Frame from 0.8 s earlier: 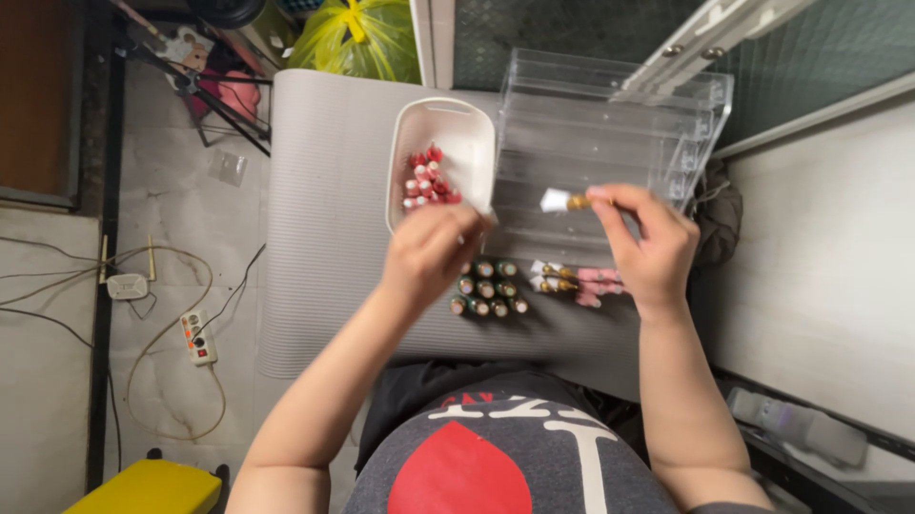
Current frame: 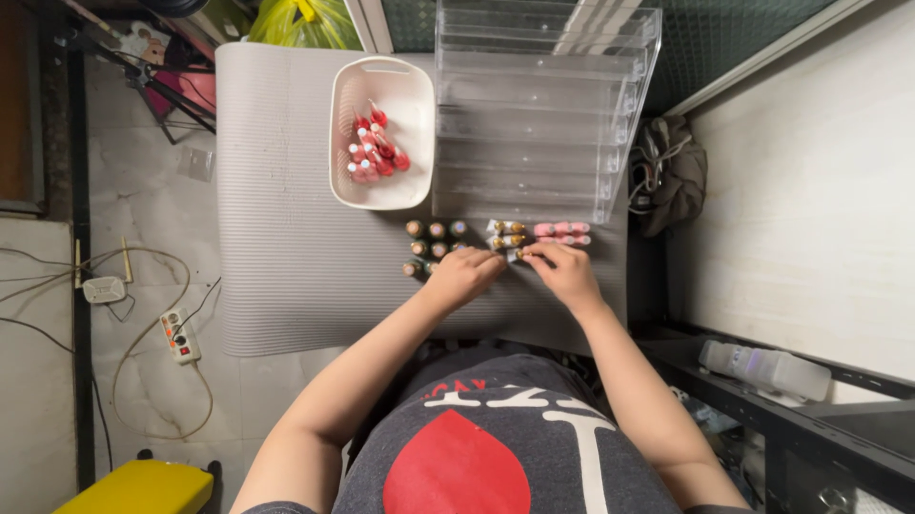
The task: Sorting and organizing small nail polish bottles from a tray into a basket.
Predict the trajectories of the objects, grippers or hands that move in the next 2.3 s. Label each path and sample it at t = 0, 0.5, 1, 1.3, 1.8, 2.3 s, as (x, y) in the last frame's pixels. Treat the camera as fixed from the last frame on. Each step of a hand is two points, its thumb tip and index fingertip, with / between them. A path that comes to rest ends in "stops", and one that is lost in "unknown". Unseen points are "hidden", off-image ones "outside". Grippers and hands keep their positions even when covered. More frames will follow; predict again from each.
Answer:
white nail polish bottle with gold cap: (469, 230) (496, 257) (488, 262) (488, 262) hidden hidden
red nail polish bottle: (402, 161) (402, 161) (402, 161) (404, 166) (351, 221) (348, 222)
left hand: (499, 272)/(502, 262) (497, 265)/(498, 249) (351, 214)/(340, 211) (345, 213)/(337, 210) (329, 221)/(321, 215) (330, 237)/(323, 225)
right hand: (525, 257)/(528, 248) (522, 260)/(525, 235) (436, 176)/(436, 162) (408, 165)/(408, 153) (365, 214)/(366, 206) (356, 197)/(358, 185)

